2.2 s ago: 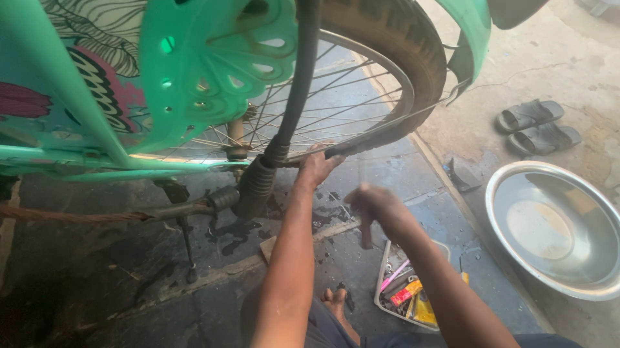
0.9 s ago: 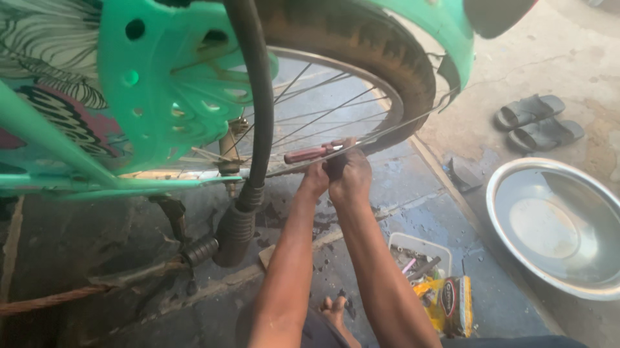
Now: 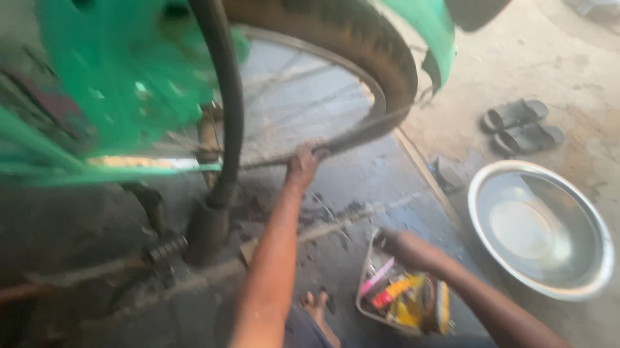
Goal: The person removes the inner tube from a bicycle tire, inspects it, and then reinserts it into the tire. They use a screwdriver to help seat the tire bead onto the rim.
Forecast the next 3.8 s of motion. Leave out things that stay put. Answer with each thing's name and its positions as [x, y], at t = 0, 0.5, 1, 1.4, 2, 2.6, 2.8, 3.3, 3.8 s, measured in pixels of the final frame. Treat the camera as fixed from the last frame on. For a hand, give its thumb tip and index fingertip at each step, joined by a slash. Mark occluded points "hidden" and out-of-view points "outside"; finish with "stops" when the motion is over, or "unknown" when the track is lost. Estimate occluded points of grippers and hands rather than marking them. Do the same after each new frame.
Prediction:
red-handled screwdriver: [316, 167] [312, 174] [319, 146] [325, 160] [359, 191] [435, 170] [416, 164] [419, 224] hidden
bicycle rear wheel with tire: [232, 95] [236, 97] [249, 95] [250, 101] [232, 99] [235, 103] [235, 105] [235, 105] [240, 108]
left hand: [329, 152]/[325, 142] [323, 148]/[330, 147] [316, 142]/[324, 141] [327, 147]/[335, 143] [350, 149]/[347, 137] [350, 155]/[342, 146] [349, 155]/[343, 146] [334, 161]/[324, 147] [304, 163]/[297, 165]
right hand: [376, 246]/[370, 239] [322, 158]/[313, 165] [352, 133]/[340, 138] [364, 137]/[350, 145] [356, 155]/[351, 159] [403, 169]/[401, 169] [402, 162]/[407, 157] [412, 236]/[411, 229] [342, 165]/[343, 163]

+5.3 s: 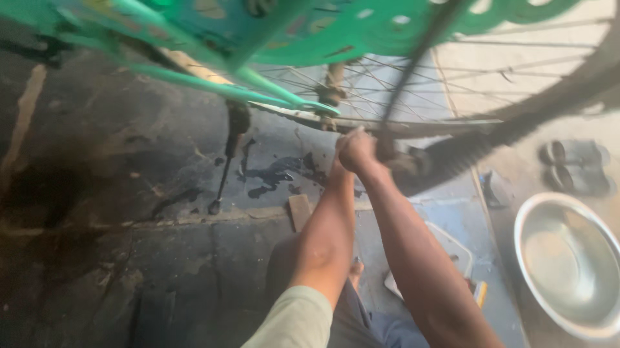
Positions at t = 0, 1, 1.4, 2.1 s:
red-handled screwdriver: hidden [464, 162] [601, 162] [507, 246]
bicycle rear wheel with tire: [339, 58] [341, 44] [353, 41] [383, 109]
left hand: [352, 121]/[354, 118] [403, 133]/[390, 108] [472, 141]/[465, 110] [481, 175]/[483, 145]
right hand: [345, 137]/[355, 143] [457, 183]/[456, 174] [600, 187]/[583, 182] [505, 268]/[506, 251]

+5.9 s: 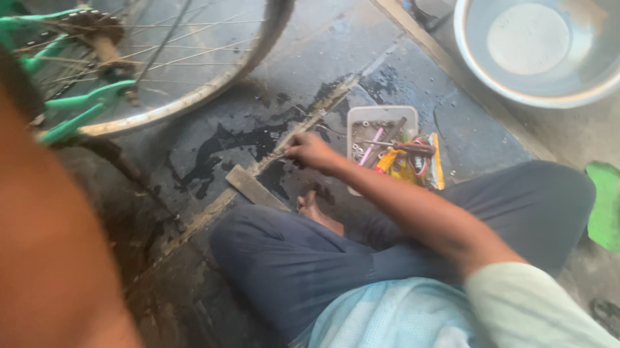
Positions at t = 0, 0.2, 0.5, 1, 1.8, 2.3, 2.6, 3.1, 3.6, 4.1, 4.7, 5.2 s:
small metal valve pin: hidden [325, 139] [329, 142] [336, 139] [338, 147] [339, 152] [343, 157] [333, 155] [331, 157] [331, 152] [323, 145] [324, 140]
left hand: [199, 35]/[185, 5] [181, 22]/outside [323, 142]/[332, 133] [326, 141]/[330, 134] [355, 167]/[357, 157] [337, 162]/[335, 154] [342, 165]/[335, 158] [329, 162]/[323, 154] [328, 162]/[322, 152] [322, 159]/[320, 152] [321, 151]/[321, 140] [325, 152]/[321, 142]
right hand: [287, 150]/[287, 150] [323, 148]/[331, 151] [339, 149]/[337, 150] [358, 120]/[340, 160] [381, 125]/[378, 142] [359, 161]/[347, 145] [351, 160]/[343, 146] [340, 161]/[333, 148] [336, 158]/[333, 145] [341, 150]/[335, 143] [332, 152]/[326, 139] [336, 143]/[329, 132]

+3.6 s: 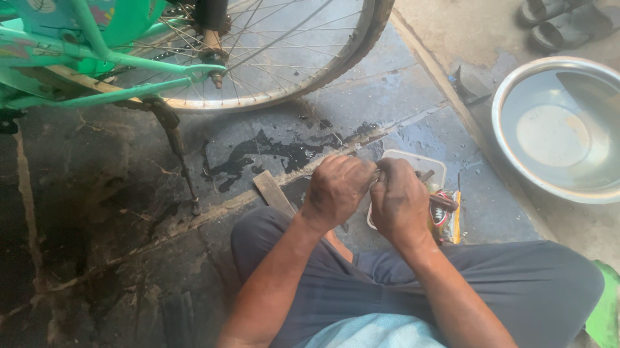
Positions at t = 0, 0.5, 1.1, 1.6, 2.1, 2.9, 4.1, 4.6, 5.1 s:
small metal valve pin: [377, 174] [378, 170] [371, 162] [373, 158] [375, 154] hidden [378, 162] stops
left hand: [373, 178]/[372, 167] [368, 173]/[371, 167] [369, 166]/[370, 157] [372, 168]/[371, 159] [372, 161]/[371, 153] [372, 165]/[373, 156] stops
right hand: [381, 176]/[381, 164] [386, 171]/[382, 163] [378, 170]/[376, 157] [383, 164]/[379, 153] [381, 159]/[378, 146] [384, 160]/[382, 153] [382, 166]/[382, 154] [383, 160]/[382, 154] [382, 169]/[384, 155]

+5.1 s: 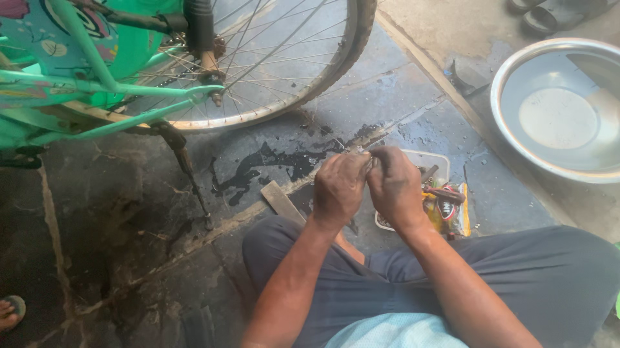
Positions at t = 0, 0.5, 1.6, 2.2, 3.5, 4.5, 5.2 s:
small metal valve pin: [372, 160] [360, 164] [374, 165] [375, 162] [372, 164] [357, 155] [345, 148]
left hand: [367, 166]/[366, 157] [361, 164]/[358, 161] [373, 165]/[371, 162] [372, 164]/[368, 158] [368, 165]/[365, 156] [355, 163]/[355, 158] [334, 158]/[346, 158]
right hand: [374, 167]/[374, 153] [364, 167]/[368, 166] [379, 168]/[374, 156] [376, 163]/[371, 154] [375, 164]/[372, 159] [421, 144]/[421, 139] [333, 192]/[335, 171]

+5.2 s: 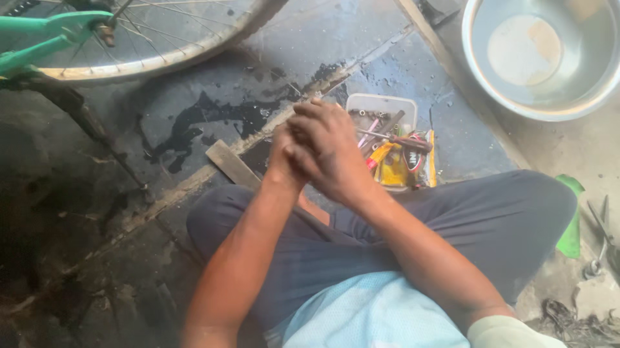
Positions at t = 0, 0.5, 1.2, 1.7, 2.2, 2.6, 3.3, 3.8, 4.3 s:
red-handled screwdriver: [398, 139] [389, 123] [381, 109] [384, 111] [409, 112] stops
small metal valve pin: [316, 98] [287, 96] [301, 112] [282, 98] [300, 104] [279, 103] [376, 147] [365, 137] [360, 130]
red and yellow glue tube: [379, 157] [379, 157] [392, 100] [381, 116] [395, 113] stops
dark sanding stick: [384, 131] [378, 125] [374, 120] [376, 125] [379, 119] stops
metal scissors: [603, 237] [603, 237] [603, 237] [603, 237] [603, 237] [603, 237] [603, 237] [603, 237] [617, 232]
left hand: [303, 111]/[318, 110] [277, 99]/[290, 105] [291, 115]/[294, 106] [275, 98]/[290, 113] [289, 111]/[293, 94] [275, 104]/[283, 100] [375, 150]/[376, 145] [364, 138]/[366, 134] [358, 132]/[357, 127]
right hand: [303, 153]/[305, 128] [375, 153]/[367, 134] [386, 122]/[388, 110] [395, 127]/[395, 119] [382, 155]/[379, 149] [393, 149]/[390, 144] [407, 156]/[411, 150] outside [611, 246]/outside

